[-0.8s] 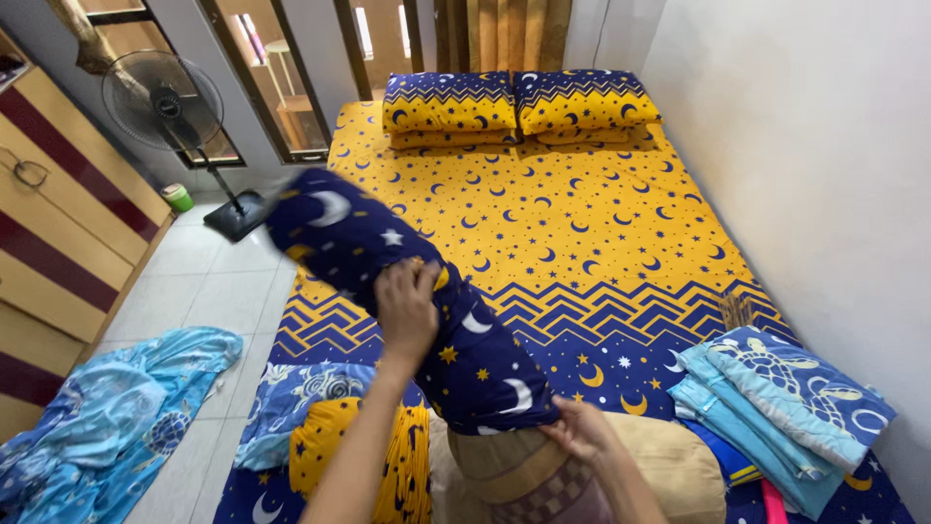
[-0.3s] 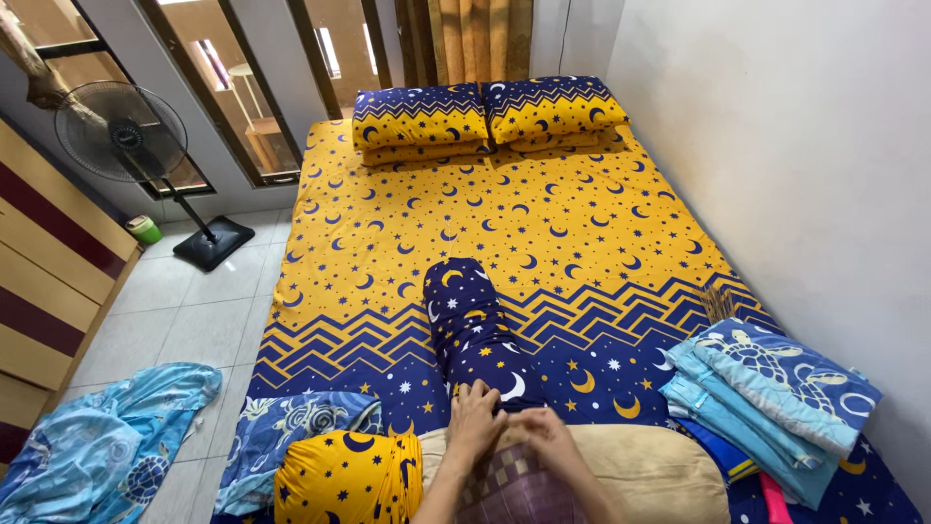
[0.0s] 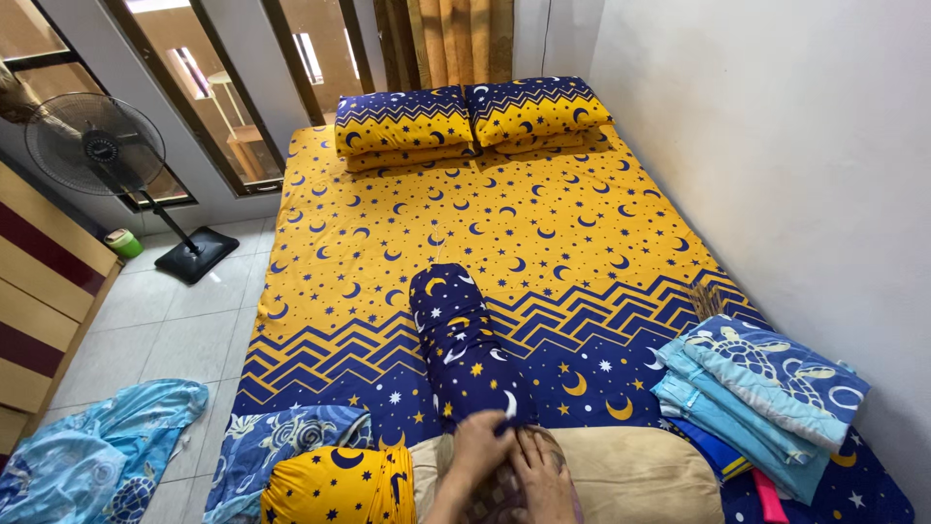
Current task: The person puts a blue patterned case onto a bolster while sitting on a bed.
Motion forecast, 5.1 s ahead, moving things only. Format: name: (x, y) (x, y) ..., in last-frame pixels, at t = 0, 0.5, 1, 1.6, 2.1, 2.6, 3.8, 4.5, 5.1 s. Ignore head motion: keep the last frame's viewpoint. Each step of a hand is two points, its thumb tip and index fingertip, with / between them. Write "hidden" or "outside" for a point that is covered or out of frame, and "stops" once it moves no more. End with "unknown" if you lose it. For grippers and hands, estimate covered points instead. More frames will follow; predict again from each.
navy moon-and-star bolster case: (463, 349) (468, 350) (486, 330) (504, 368) (498, 391) (488, 411) (422, 426) (421, 458) (416, 463)
purple and tan checkered bolster: (506, 492) (517, 469) (567, 446) (543, 494) outside outside outside outside outside
left hand: (510, 428)/(503, 415) (442, 406)/(443, 398) (529, 376)/(528, 362) (483, 432)/(485, 426) (522, 510)/(536, 497) (498, 511)/(499, 476) outside outside outside
right hand: (513, 507)/(508, 443) (561, 464)/(562, 435) (547, 457)/(577, 393) (569, 458)/(584, 426) (548, 503)/(567, 433) outside/(549, 517) outside outside outside

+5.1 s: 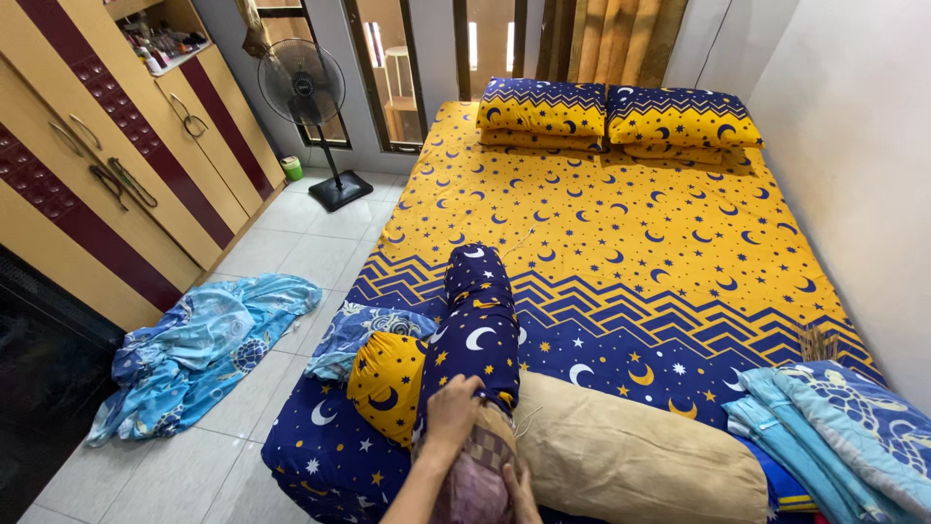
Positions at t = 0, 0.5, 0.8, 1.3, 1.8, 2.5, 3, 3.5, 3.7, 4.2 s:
navy moon-and-star bolster case: (476, 332) (476, 307) (488, 334) (493, 345) (492, 355) (472, 330) (491, 347) (500, 357) (502, 364) (519, 373)
purple and tan checkered bolster: (477, 469) (512, 418) (515, 467) (537, 475) (522, 496) (524, 427) (530, 485) (556, 495) (561, 497) (574, 508)
left hand: (482, 394)/(480, 386) (461, 379)/(454, 371) (477, 415)/(478, 412) (508, 446)/(497, 435) (524, 443)/(520, 439) (468, 431)/(483, 423) (500, 420)/(503, 412) (546, 480)/(502, 457) (541, 482)/(509, 463) (523, 471)/(525, 465)
right hand: (481, 464)/(500, 431) (515, 366)/(537, 356) (504, 433)/(523, 412) (569, 438)/(582, 419) (527, 432)/(578, 409) (521, 384)/(535, 369) (529, 453)/(554, 434) (562, 439)/(550, 439) (555, 437)/(558, 404) (604, 460)/(602, 443)

